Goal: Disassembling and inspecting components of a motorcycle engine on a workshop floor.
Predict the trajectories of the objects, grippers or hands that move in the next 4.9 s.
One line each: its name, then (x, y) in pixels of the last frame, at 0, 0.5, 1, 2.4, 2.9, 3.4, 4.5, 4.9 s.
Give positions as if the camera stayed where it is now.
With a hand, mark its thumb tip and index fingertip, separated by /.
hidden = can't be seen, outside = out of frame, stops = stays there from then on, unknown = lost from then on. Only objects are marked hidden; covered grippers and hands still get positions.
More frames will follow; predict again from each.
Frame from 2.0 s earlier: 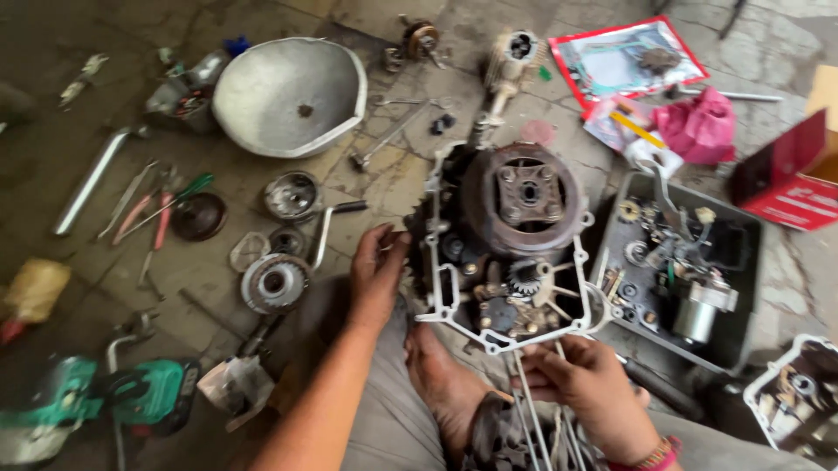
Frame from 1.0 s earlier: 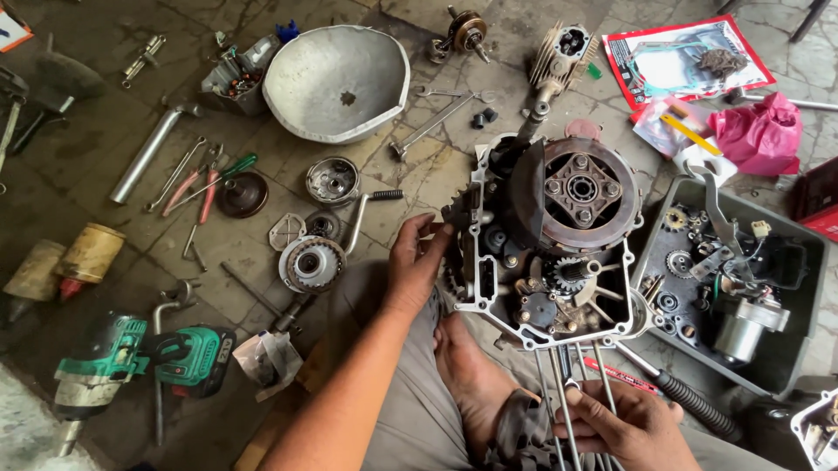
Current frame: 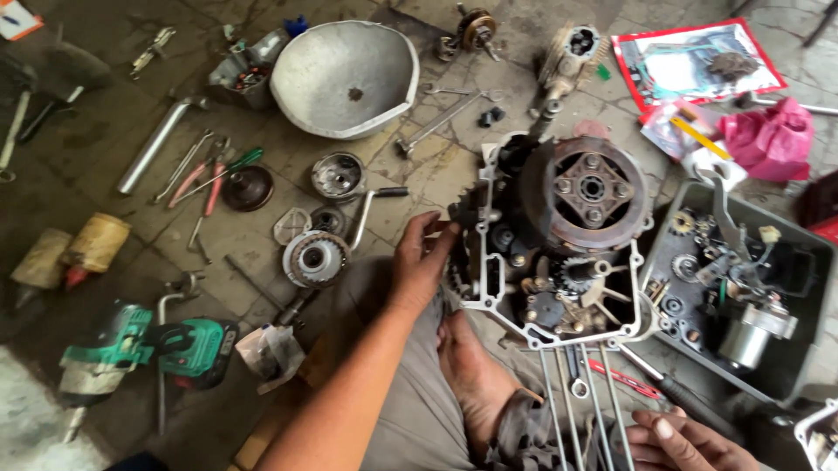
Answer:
round brown metal clutch rotor: (247, 187) (247, 187) (247, 187) (248, 175) (260, 191) (256, 193) outside outside
dark grey cleaning rag: (534, 432) (534, 432) (534, 432) hidden hidden hidden outside outside
left hand: (453, 230)/(440, 215) (422, 266)/(409, 244) (457, 319)/(443, 291) (272, 183)/(237, 172) (268, 192)/(242, 178) (249, 185)/(234, 189) outside outside
right hand: (666, 423)/(643, 417) (669, 411)/(652, 409) (677, 405)/(633, 406) (460, 405)/(457, 418) (480, 335)/(475, 351) (694, 430)/(707, 420) outside outside

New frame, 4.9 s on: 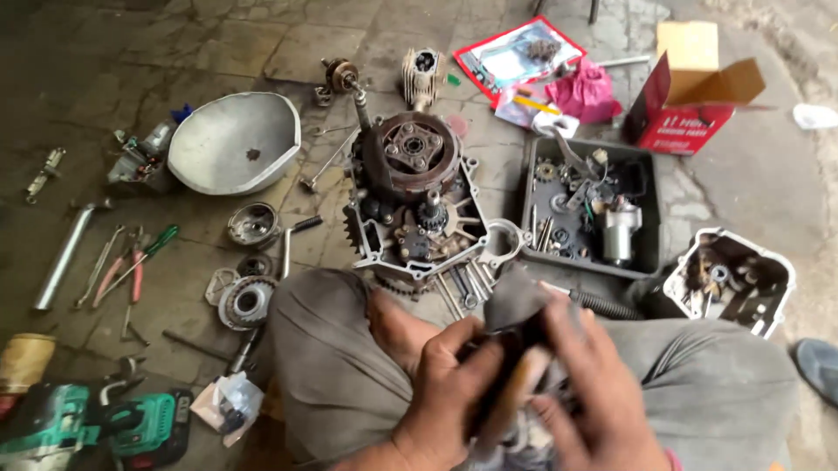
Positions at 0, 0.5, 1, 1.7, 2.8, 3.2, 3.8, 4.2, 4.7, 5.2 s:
round brown metal clutch rotor: (511, 392) (554, 376) (533, 377) (497, 377) (473, 372) (469, 330) (461, 341) (485, 353) (498, 229) (450, 219)
dark grey cleaning rag: (524, 327) (571, 450) (579, 438) (559, 434) (568, 340) (564, 417) (534, 436) hidden hidden hidden
left hand: (513, 359)/(521, 361) (550, 342)/(525, 345) (516, 315)/(504, 338) (477, 310)/(468, 329) (515, 337)/(538, 336) (364, 409)/(366, 382) (395, 315)/(460, 322) (394, 303)/(497, 298) (434, 232)/(473, 237) (351, 257)/(337, 233)
right hand: (530, 395)/(555, 316) (553, 391)/(551, 342) (528, 375)/(509, 355) (539, 390)/(531, 361) (559, 394)/(544, 339) (581, 429)/(565, 400) (536, 439)/(528, 424) (486, 420)/(486, 291) (446, 280)/(458, 140) (412, 246)/(400, 120)

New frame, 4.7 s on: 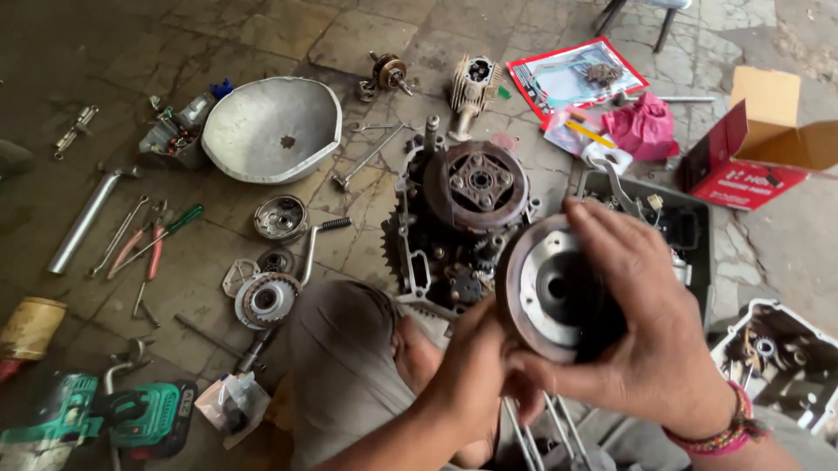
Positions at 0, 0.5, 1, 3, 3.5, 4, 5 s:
round brown metal clutch rotor: (560, 288) (506, 269) (481, 268) (361, 249) (361, 249) (381, 260) (483, 257)
left hand: (505, 296)/(548, 308) (399, 297)/(386, 266) (429, 280)/(394, 220) unknown
right hand: (522, 365)/(571, 214) (474, 304)/(488, 165) (465, 304)/(477, 165) (743, 372)/(737, 357) (729, 365)/(720, 356) (727, 376)/(721, 371) (574, 267)/(566, 253)

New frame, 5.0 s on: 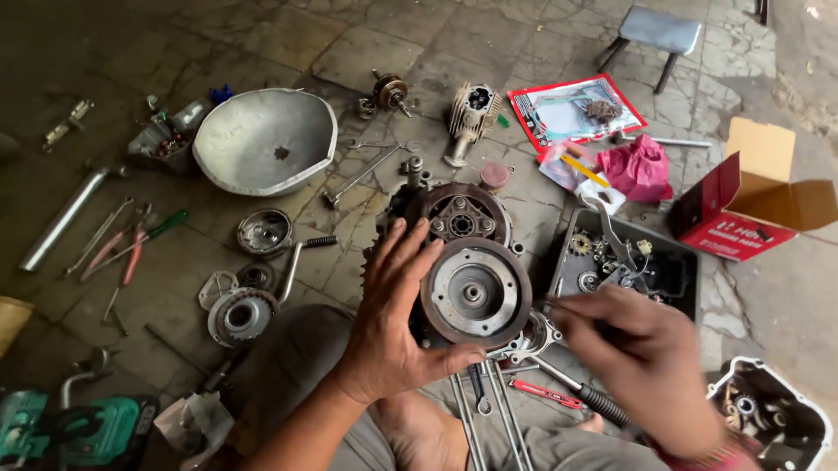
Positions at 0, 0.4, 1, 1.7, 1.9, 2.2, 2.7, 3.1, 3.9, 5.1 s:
small steel lock nut: hidden hidden (591, 344) (569, 360) (560, 363) (535, 364) (499, 371) (498, 367) (466, 280) (469, 279)
left hand: (480, 354)/(432, 239) (468, 354)/(422, 239) (485, 366)/(473, 301) (494, 370)/(471, 273) (496, 370)/(475, 279) (503, 378)/(491, 295) (507, 395)/(496, 340) (502, 398)/(493, 333) (491, 352)/(431, 231) (493, 349)/(432, 232)
right hand: (570, 322)/(563, 306) (484, 321)/(470, 299) (597, 353)/(571, 327) (623, 372)/(563, 334) (589, 372)/(555, 336) (551, 390)/(550, 337) (511, 397)/(516, 355) (510, 388)/(507, 360) (487, 312)/(472, 291) (483, 303)/(470, 276)

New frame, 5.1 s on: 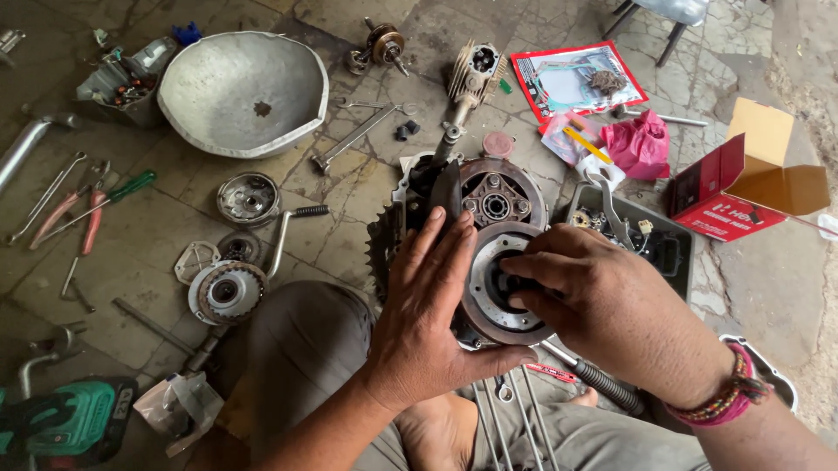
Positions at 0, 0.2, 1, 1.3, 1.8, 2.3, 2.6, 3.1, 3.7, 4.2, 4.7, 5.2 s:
right hand: (520, 304)/(505, 273) (520, 303)/(507, 273) (521, 303)/(522, 279) (519, 303)/(518, 271) (532, 298)/(526, 268) (529, 303)/(511, 271) (527, 306)/(510, 272) (539, 298)/(513, 268) (539, 293)/(526, 265) (534, 306)/(514, 275) (525, 302)/(531, 283) (561, 295)/(535, 275)

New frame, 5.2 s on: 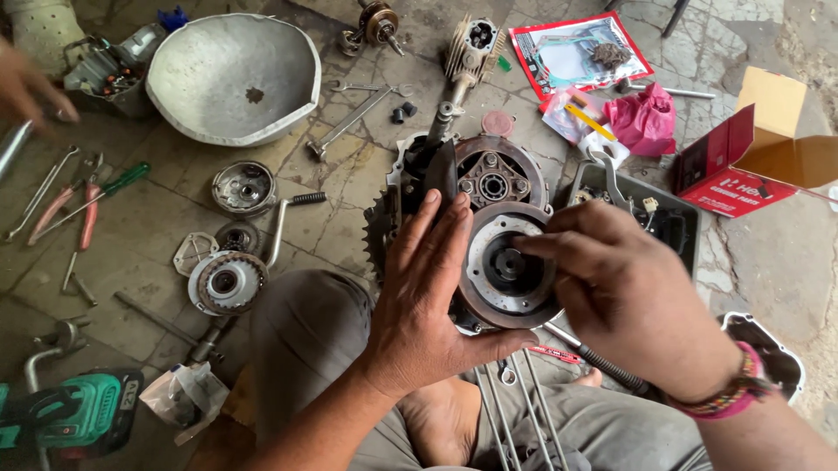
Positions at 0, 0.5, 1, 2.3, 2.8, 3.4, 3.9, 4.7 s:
round brown metal clutch rotor: (511, 264) (511, 265) (513, 266) (525, 286) stops
small steel lock nut: (509, 263) (509, 265) (509, 264) (519, 284) stops
T-handle socket wrench: (203, 345) (203, 345) (203, 345) (203, 345) (203, 345) (189, 362) (144, 309) (161, 434)
left hand: (531, 337)/(461, 206) (530, 339)/(460, 207) (531, 339)/(470, 213) (351, 401)/(302, 346) (237, 354)/(199, 339) (204, 382)/(184, 357) (156, 315)/(124, 310) outside/(119, 406)
right hand: (563, 278)/(535, 259) (560, 280)/(538, 264) (525, 289)/(519, 263) (576, 419)/(582, 402) (557, 424)/(561, 404) (561, 414)/(563, 400) (557, 417)/(561, 402) outside/(611, 430)

